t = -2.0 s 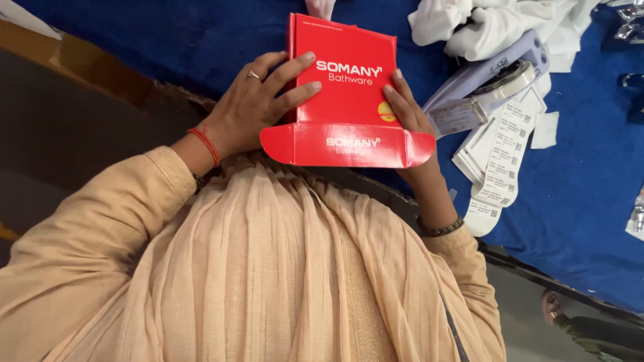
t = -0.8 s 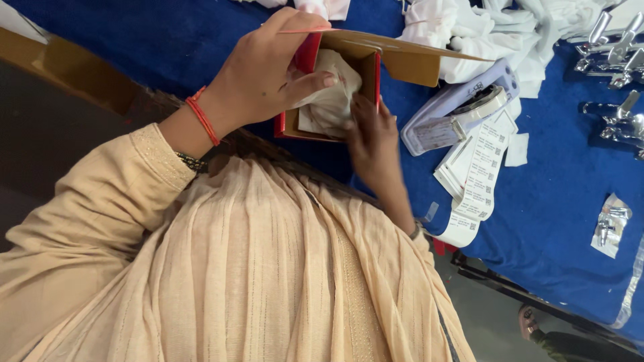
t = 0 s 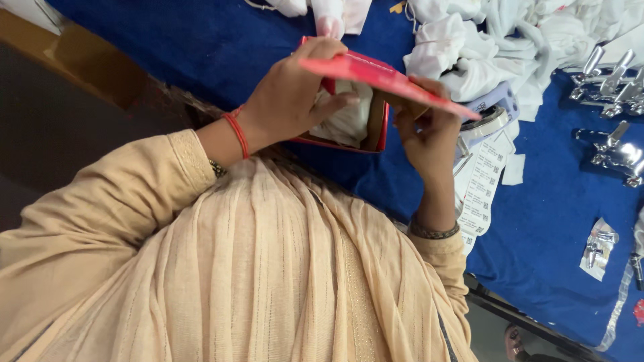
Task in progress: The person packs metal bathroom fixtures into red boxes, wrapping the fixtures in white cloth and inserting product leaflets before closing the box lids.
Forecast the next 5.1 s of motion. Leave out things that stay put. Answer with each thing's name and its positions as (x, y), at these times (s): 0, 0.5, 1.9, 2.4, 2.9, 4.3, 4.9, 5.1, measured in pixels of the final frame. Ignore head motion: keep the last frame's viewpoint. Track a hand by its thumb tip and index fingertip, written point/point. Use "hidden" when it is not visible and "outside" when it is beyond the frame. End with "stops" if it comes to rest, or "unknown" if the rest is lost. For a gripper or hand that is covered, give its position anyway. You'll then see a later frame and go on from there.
red Somany cardboard box: (347, 101) (346, 111) (329, 103) (327, 119) (329, 132) (375, 97) (375, 99) (376, 111)
left hand: (353, 101)/(342, 58) (299, 133)/(317, 99) (279, 127)/(303, 93) (300, 114)/(323, 108) (307, 153)/(311, 111) (340, 93)/(351, 25) (326, 109)/(327, 71) (330, 135)/(317, 110)
right hand: (403, 110)/(410, 85) (353, 143)/(389, 117) (339, 148)/(359, 118) (343, 160)/(359, 129) (340, 160)/(370, 126) (433, 122)/(451, 91) (415, 135)/(433, 114) (386, 138)/(414, 141)

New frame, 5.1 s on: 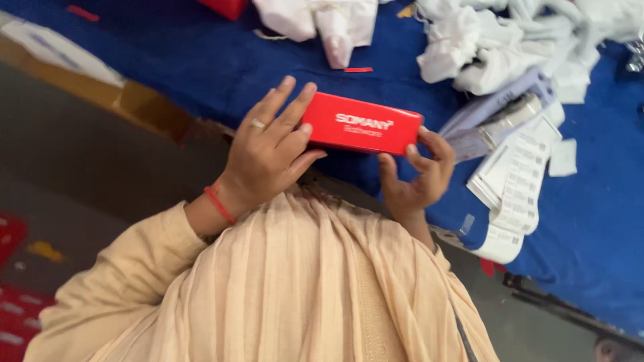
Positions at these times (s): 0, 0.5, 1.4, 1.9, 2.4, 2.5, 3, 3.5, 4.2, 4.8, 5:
red Somany cardboard box: (360, 125) (354, 119) (335, 74) (338, 55) (339, 58) (336, 56) (347, 52) (344, 67) (353, 69) (349, 92) (338, 92)
strip of clear tape: hidden hidden hidden (497, 126) (489, 133) (487, 135) (481, 142) (356, 87) (357, 85) hidden hidden
left hand: (319, 156)/(299, 137) (341, 144)/(364, 96) (316, 104)/(328, 57) (308, 85)/(329, 34) (309, 82)/(334, 31) (310, 81)/(332, 29) (312, 82)/(335, 28) (310, 91)/(337, 43) (321, 94)/(343, 26) (316, 118)/(311, 60) (313, 109)/(323, 51)
right hand: (379, 148)/(407, 147) (523, 143)/(519, 143) (516, 123)/(503, 132) (494, 133)/(472, 151) (489, 138)/(466, 143) (485, 138)/(464, 150) (501, 168)/(477, 151) (365, 80)/(351, 103) (363, 80)/(355, 118) (347, 132)/(351, 145) (343, 137)/(347, 143)

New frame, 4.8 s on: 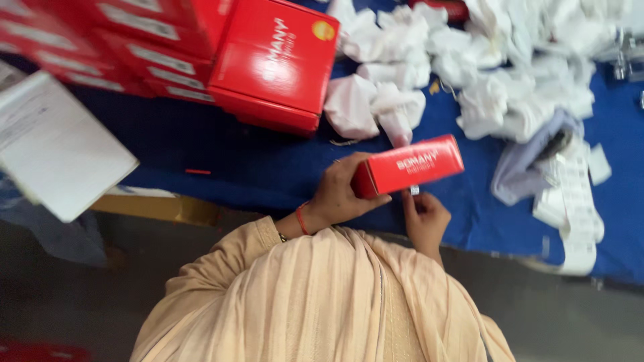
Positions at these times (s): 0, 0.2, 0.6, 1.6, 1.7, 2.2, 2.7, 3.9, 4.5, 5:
red Somany cardboard box: (409, 168) (408, 176) (286, 50) (238, 47) stops
red Somany cardboard box: (443, 10) (443, 10) (443, 10) (443, 10) outside outside outside (292, 199) (300, 200) (345, 164)
fixture wrapped in white cloth: (399, 111) (399, 111) (399, 111) (399, 111) (399, 111) (399, 111) (399, 111) (399, 111) (399, 99) (436, 136)
left hand: (388, 197)/(376, 155) (394, 198)/(397, 158) (309, 121)/(314, 56) (304, 168)/(285, 147) (293, 172)/(285, 159) (292, 173)/(285, 160) (286, 175)/(279, 161) (218, 190)/(226, 203) (237, 188)/(233, 183) (299, 131)/(293, 159)
right hand: (405, 191)/(410, 201) (403, 198)/(408, 201) (395, 204)/(403, 209) (440, 33)/(441, 29) (440, 4)/outside outside outside (405, 120)/(424, 78) (388, 130)/(410, 79) (476, 164)/(480, 153)

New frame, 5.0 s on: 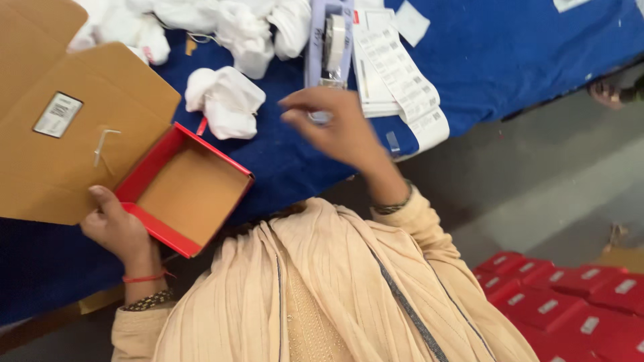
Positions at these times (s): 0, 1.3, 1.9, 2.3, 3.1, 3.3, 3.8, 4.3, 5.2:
red Somany cardboard box: (181, 186) (135, 220) (135, 220) (135, 220) (135, 220) (135, 220) (183, 202) (182, 202) (181, 189)
fixture wrapped in white cloth: (226, 101) (226, 101) (226, 101) (226, 101) (226, 101) (226, 101) (226, 101) (230, 118) (170, 180)
white product leaflet: (374, 70) (404, 47) (230, 226) (194, 204) (216, 233) (212, 231) (191, 206) (191, 206) hidden
left hand: (93, 185)/(118, 216) (106, 221)/(74, 221) (206, 199)/(210, 197) (147, 189)/(164, 177) (190, 210)/(208, 208) (195, 216)/(189, 204) (202, 235)/(210, 225) (216, 230)/(207, 221) (186, 187)/(127, 175)
right hand: (293, 120)/(291, 106) (415, 55)/(419, 54) (309, 201)/(269, 195) (247, 227)/(195, 230) (231, 211)/(215, 191) (228, 208)/(223, 198) (249, 200)/(217, 199) (230, 93)/(234, 77) (201, 149)/(191, 149)

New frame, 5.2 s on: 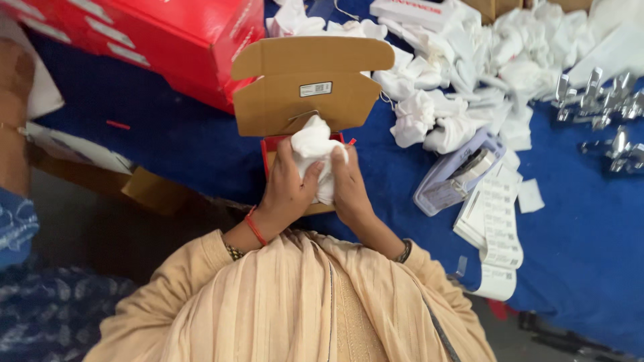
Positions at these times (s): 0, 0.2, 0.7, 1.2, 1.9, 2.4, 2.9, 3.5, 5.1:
fixture wrapped in white cloth: (317, 153) (306, 158) (323, 162) (308, 180) (283, 173) (291, 188) (301, 172) (315, 178) (301, 168)
left hand: (320, 164)/(298, 132) (303, 188)/(303, 145) (291, 166)/(288, 136) (280, 170)/(310, 144) (277, 156)/(284, 145) (289, 151)/(305, 147) (271, 123)/(296, 129) (310, 158)/(301, 145) (246, 146)/(238, 130)
right hand: (339, 150)/(330, 146) (304, 184)/(313, 159) (320, 189)/(327, 167) (301, 223)/(288, 211) (305, 202)/(298, 197) (331, 187)/(299, 192) (337, 176)/(323, 191) (336, 181)/(336, 171) unknown

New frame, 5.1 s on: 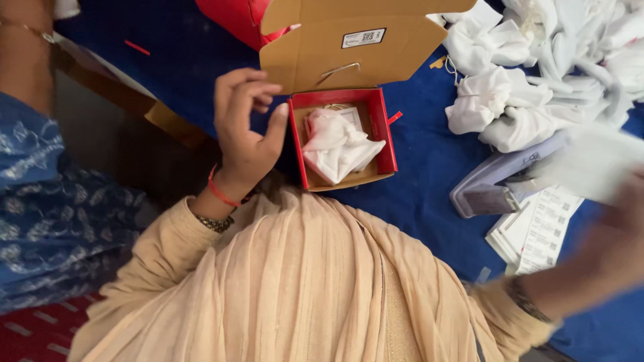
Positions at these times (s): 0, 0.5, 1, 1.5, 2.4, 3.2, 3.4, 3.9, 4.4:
red Somany cardboard box: (342, 133) (342, 133) (362, 145) (354, 153) (343, 196) (342, 160) (353, 136) (378, 120) (380, 127)
left hand: (288, 114)/(284, 96) (283, 111)/(270, 81) (350, 65)/(338, 39) (323, 185)/(322, 140) (333, 194)/(330, 146) (328, 172)/(325, 106) (326, 152)/(330, 77) (330, 136)/(339, 88) (335, 149)/(318, 121)

